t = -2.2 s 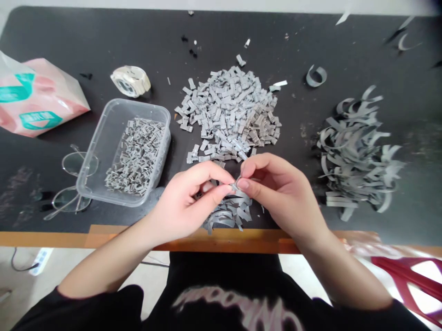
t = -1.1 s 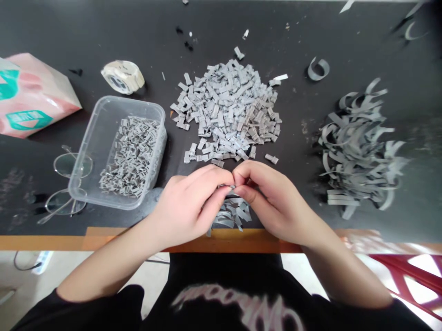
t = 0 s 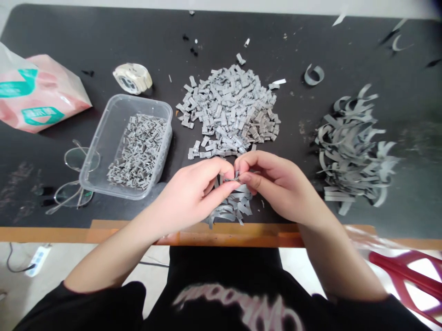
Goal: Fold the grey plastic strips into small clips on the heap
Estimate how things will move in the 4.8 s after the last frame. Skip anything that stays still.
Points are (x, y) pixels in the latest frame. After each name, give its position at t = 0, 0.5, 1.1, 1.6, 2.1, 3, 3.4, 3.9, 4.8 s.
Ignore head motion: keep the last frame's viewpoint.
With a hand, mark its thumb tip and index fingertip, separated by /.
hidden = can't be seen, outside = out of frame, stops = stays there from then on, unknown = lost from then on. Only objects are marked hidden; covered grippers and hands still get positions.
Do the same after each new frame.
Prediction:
grey plastic strip: (237, 177) (238, 174) (230, 171) (217, 158) hidden hidden hidden (232, 163) (236, 170)
left hand: (235, 185)/(229, 187) (234, 179)/(231, 185) (232, 175)/(221, 184) (197, 137)/(199, 144) (199, 143)/(195, 146) (231, 162)/(224, 175) (218, 143)/(221, 151) (227, 154)/(226, 175) (233, 175)/(237, 172)
right hand: (238, 175)/(241, 182) (237, 175)/(239, 170) (232, 172)/(231, 176) (227, 160)/(220, 164) (195, 202)/(199, 205) (230, 159)/(224, 166) (222, 173)/(224, 174) (234, 172)/(239, 170) (238, 175)/(240, 180)

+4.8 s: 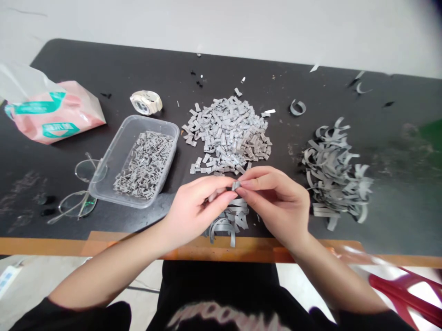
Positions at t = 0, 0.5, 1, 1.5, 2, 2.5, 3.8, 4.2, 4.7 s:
left hand: (232, 189)/(236, 188) (230, 189)/(230, 180) (229, 189)/(230, 183) (233, 189)/(234, 183) (236, 194)/(242, 192) (236, 195)/(239, 191) (234, 191)/(239, 183) (231, 184)/(236, 180) (232, 186)/(241, 185)
right hand: (237, 190)/(240, 194) (239, 184)/(234, 179) (232, 184)/(235, 181) (243, 177)/(237, 175) (243, 194)/(241, 193) (236, 200)/(245, 193) (228, 198)/(230, 201) (243, 193)/(239, 182) (229, 194)/(238, 192)

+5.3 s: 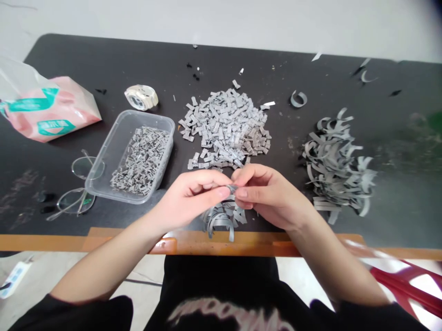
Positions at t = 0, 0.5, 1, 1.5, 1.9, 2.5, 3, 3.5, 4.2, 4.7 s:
grey plastic strip: (231, 189) (231, 190) (232, 190) (231, 196) (236, 193) (233, 192) (224, 173) (231, 175) (233, 177) (228, 179)
left hand: (232, 191)/(233, 198) (227, 189)/(233, 200) (233, 191)/(236, 204) (229, 196)/(230, 210) (235, 194)/(240, 204) (235, 183)/(225, 206) (223, 175)/(221, 188) (224, 186)/(222, 193) (225, 184)/(229, 187) (228, 181)/(227, 195)
right hand: (233, 197)/(240, 187) (245, 176)/(249, 172) (229, 198)/(237, 193) (229, 201)/(236, 200) (241, 183)/(244, 193) (233, 185)/(236, 189) (232, 190)/(223, 189) (228, 185)/(231, 180) (227, 186)/(233, 181) (228, 183)/(227, 174)

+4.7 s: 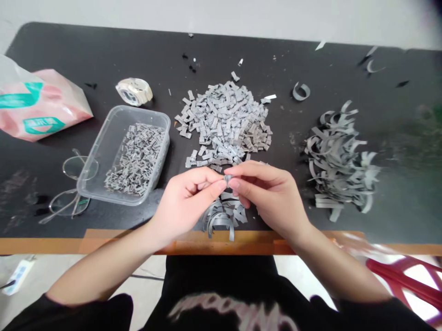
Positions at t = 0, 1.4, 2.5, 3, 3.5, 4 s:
grey plastic strip: (227, 179) (226, 181) (217, 193) (225, 185) hidden hidden
left hand: (227, 181)/(226, 196) (225, 185)/(225, 189) (219, 194)/(205, 211) (225, 189)/(214, 209) unknown
right hand: (227, 184)/(226, 174) (224, 184)/(228, 181) (222, 197)/(219, 192) (224, 200)/(224, 186) unknown

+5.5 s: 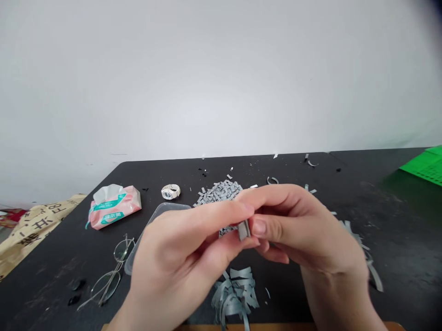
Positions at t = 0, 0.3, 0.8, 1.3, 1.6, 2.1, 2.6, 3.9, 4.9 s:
grey plastic strip: (244, 229) (244, 222) (245, 212) (242, 208) (240, 204) (230, 193) (228, 187) (229, 196) (236, 205)
left hand: (246, 228)/(259, 214) (243, 224)/(252, 207) (225, 225)/(255, 205) (230, 215)/(245, 197) (230, 214)/(252, 198) (220, 199)/(229, 196) (219, 195)/(225, 198) (220, 204)/(225, 202) (230, 214)/(242, 211)
right hand: (244, 226)/(237, 218) (243, 227)/(236, 222) (247, 219)/(247, 220) (243, 211)/(249, 208) (238, 203)/(241, 192) (233, 201)/(238, 193) (234, 195)/(230, 192) (235, 202)/(237, 194) (233, 205)/(234, 206)

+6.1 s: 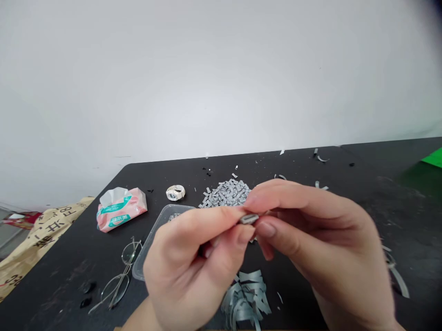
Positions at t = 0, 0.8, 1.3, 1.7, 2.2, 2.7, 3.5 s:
grey plastic strip: (249, 219) (270, 217) (256, 224) (258, 224) (254, 213) (242, 211) (245, 219)
left hand: (244, 232)/(251, 218) (272, 227)/(267, 223) unknown
right hand: (244, 223)/(243, 212) (270, 199)/(264, 220) (266, 217)/(258, 215) (257, 229)/(255, 224) (254, 213)/(259, 231) (249, 220)/(260, 232) (246, 228)/(248, 232)

